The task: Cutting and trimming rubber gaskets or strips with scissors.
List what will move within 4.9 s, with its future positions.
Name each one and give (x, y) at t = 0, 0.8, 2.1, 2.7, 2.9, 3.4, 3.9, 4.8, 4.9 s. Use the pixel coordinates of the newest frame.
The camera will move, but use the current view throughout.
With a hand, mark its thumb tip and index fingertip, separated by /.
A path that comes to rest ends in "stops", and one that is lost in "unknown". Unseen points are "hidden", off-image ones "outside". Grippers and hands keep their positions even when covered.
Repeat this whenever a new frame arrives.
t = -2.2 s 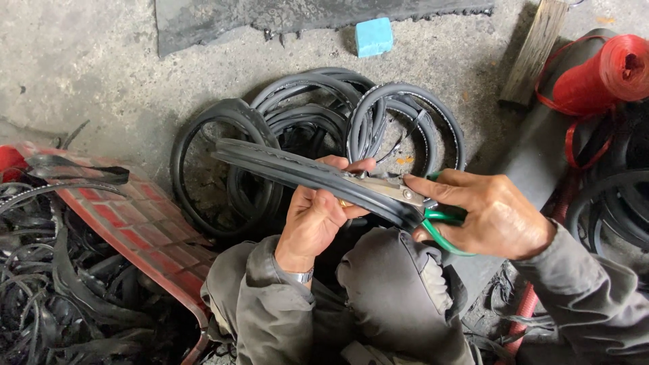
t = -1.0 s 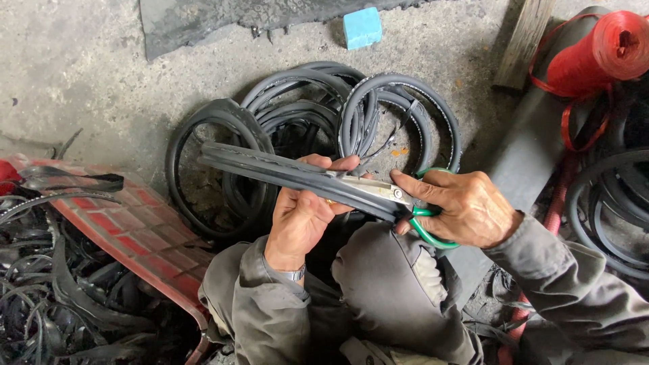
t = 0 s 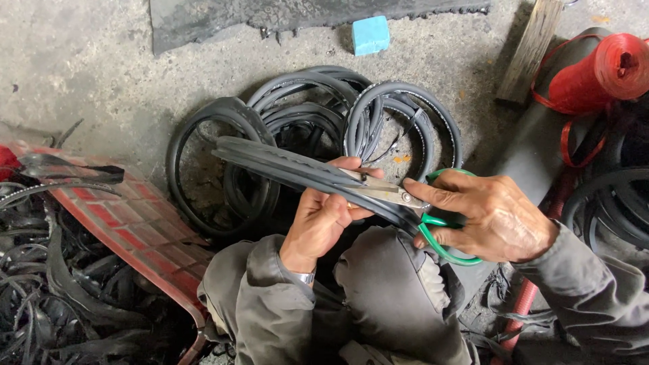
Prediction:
left hand: (339, 196)/(357, 160) (315, 197)/(318, 142) (329, 193)/(341, 161) (358, 201)/(369, 167) (361, 202)/(370, 172) (320, 191)/(322, 140) (307, 194)/(310, 154) (334, 196)/(339, 161) (335, 196)/(339, 162)
right hand: (430, 238)/(409, 180) (419, 238)/(402, 188) (423, 236)/(415, 196) (417, 239)/(403, 177) (418, 243)/(405, 209) (420, 233)/(421, 203) (418, 236)/(408, 179) (407, 236)/(400, 176) (406, 235)/(399, 176)

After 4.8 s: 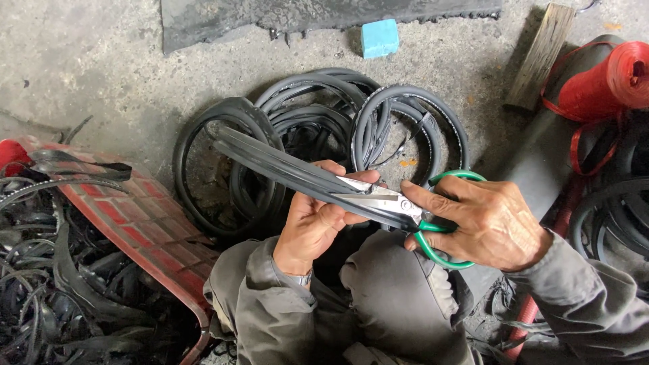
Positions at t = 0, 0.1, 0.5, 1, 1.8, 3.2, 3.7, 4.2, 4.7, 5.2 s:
green-handled scissors: (411, 208) (410, 208) (411, 205) (413, 202) (419, 202) (457, 195) (502, 186) (498, 195) (485, 213) (460, 219)
black rubber gasket ring: (312, 180) (311, 181) (312, 180) (318, 172) (320, 175) (351, 179) (388, 177) (365, 196) (368, 193) (361, 196)
left hand: (339, 203)/(344, 168) (339, 203)/(344, 168) (348, 203)/(351, 170) (373, 205)/(375, 175) (385, 214)/(386, 180) (244, 137)/(243, 125) (314, 176)/(306, 147) (296, 180)/(305, 146) (322, 189)/(339, 155) (329, 191)/(348, 163)
right hand: (411, 245)/(406, 184) (410, 244)/(404, 184) (416, 241)/(405, 180) (414, 241)/(406, 174) (426, 238)/(431, 207) (465, 222)/(454, 176) (498, 213)/(495, 171) (486, 229)/(482, 176) (491, 242)/(489, 184) (466, 252)/(462, 192)

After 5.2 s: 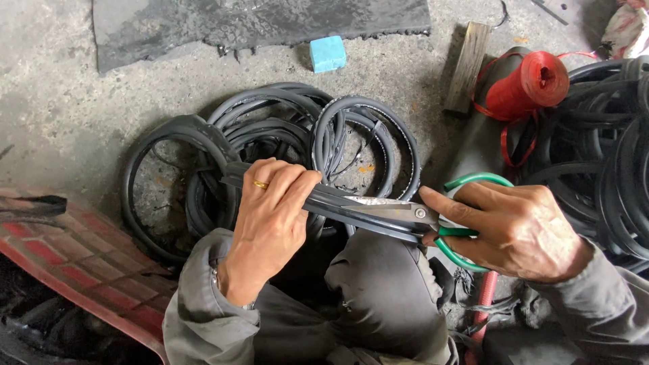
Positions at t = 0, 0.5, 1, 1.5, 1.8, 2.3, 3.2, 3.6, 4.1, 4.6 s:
green-handled scissors: (426, 216) (429, 216) (444, 228) (430, 229) (428, 225) (477, 209) (500, 213) (416, 214) (450, 199) (432, 207)
black rubber gasket ring: (333, 204) (337, 207) (350, 216) (344, 215) (343, 216) (347, 199) (373, 187) (307, 171) (309, 183) (333, 185)
left hand: (300, 203)/(317, 172) (306, 205)/(314, 169) (324, 202)/(299, 160) (325, 204)/(298, 163) (322, 201)/(294, 158) (291, 180)/(262, 142) (301, 152)/(272, 126) (274, 157)/(255, 139) (303, 182)/(318, 166) (327, 191)/(337, 166)
right hand: (434, 246)/(425, 191) (442, 250)/(429, 195) (447, 259)/(443, 198) (435, 264)/(430, 207) (437, 264)/(425, 198) (470, 236)/(465, 192) (482, 250)/(470, 196) (407, 235)/(398, 198) (443, 235)/(443, 180) (436, 231)/(431, 179)

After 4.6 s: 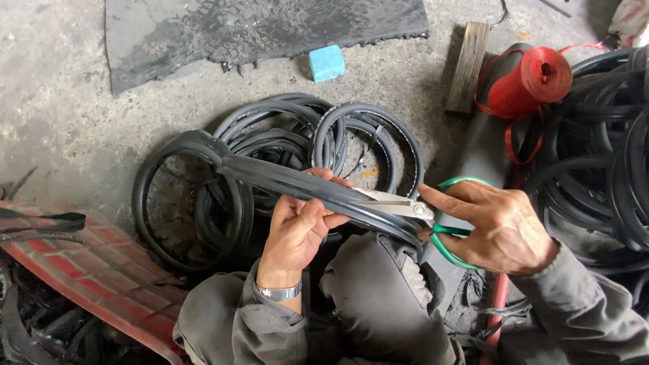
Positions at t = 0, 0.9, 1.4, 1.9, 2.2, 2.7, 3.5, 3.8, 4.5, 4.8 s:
green-handled scissors: (424, 212) (406, 211) (387, 187) (364, 159) (349, 139) (385, 214) (365, 230) (362, 227) (355, 225) (349, 222)
black rubber gasket ring: (324, 195) (309, 205) (204, 269) (254, 275) (244, 232) (251, 212) (247, 220) (254, 218) stops
left hand: (318, 201)/(328, 176) (283, 202)/(293, 177) (193, 280)/(189, 266) (239, 232)/(270, 230) (207, 211)/(249, 184) (214, 217)/(213, 185) (220, 222)/(218, 203) (225, 222)/(226, 199) (236, 222)/(234, 198) (248, 224)/(245, 201)
right hand: (429, 236)/(421, 185) (410, 239)/(409, 169) unknown

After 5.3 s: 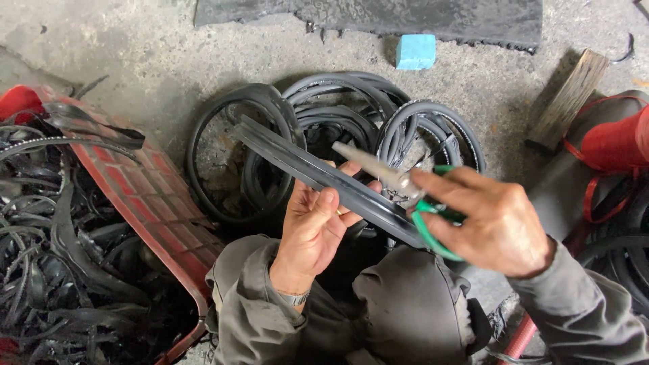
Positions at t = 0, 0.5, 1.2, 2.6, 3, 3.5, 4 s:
green-handled scissors: (408, 189) (509, 203) (570, 252) (481, 254) (457, 230) (345, 122) (314, 60)
black rubber gasket ring: (329, 182) (288, 181) (293, 168) stops
left hand: (329, 192)/(333, 167) (218, 165)/(240, 136) (452, 207)/(454, 158) (437, 227)/(446, 212) (398, 201)/(415, 187) (346, 138)/(344, 112) (308, 89)/(317, 81)
right hand: (425, 220)/(416, 180) (504, 236)/(496, 191) outside/(502, 223) (456, 299)/(503, 217) (437, 263)/(489, 195) (354, 154)/(357, 68) (346, 57)/outside

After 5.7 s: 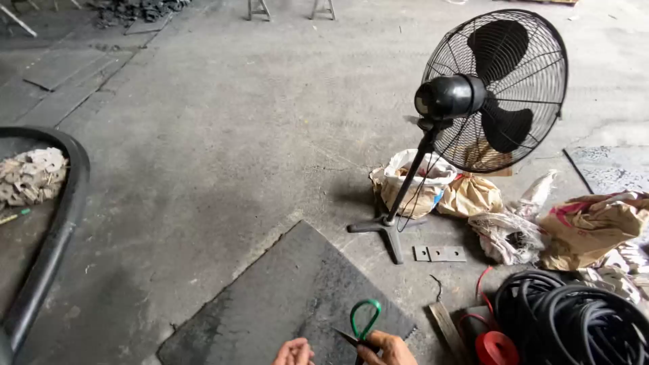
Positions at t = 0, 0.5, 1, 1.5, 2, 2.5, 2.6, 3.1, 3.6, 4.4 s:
green-handled scissors: (359, 340) (308, 200) (256, 102) (239, 23) outside outside outside outside outside outside
left hand: (296, 341)/(296, 335) (299, 184)/(302, 179) (237, 97)/(238, 99) (228, 11)/(230, 15) outside outside outside outside outside outside
right hand: (356, 339)/(356, 343) (311, 198)/(307, 210) (249, 93)/(248, 105) (241, 26)/(235, 32) outside outside outside outside outside outside

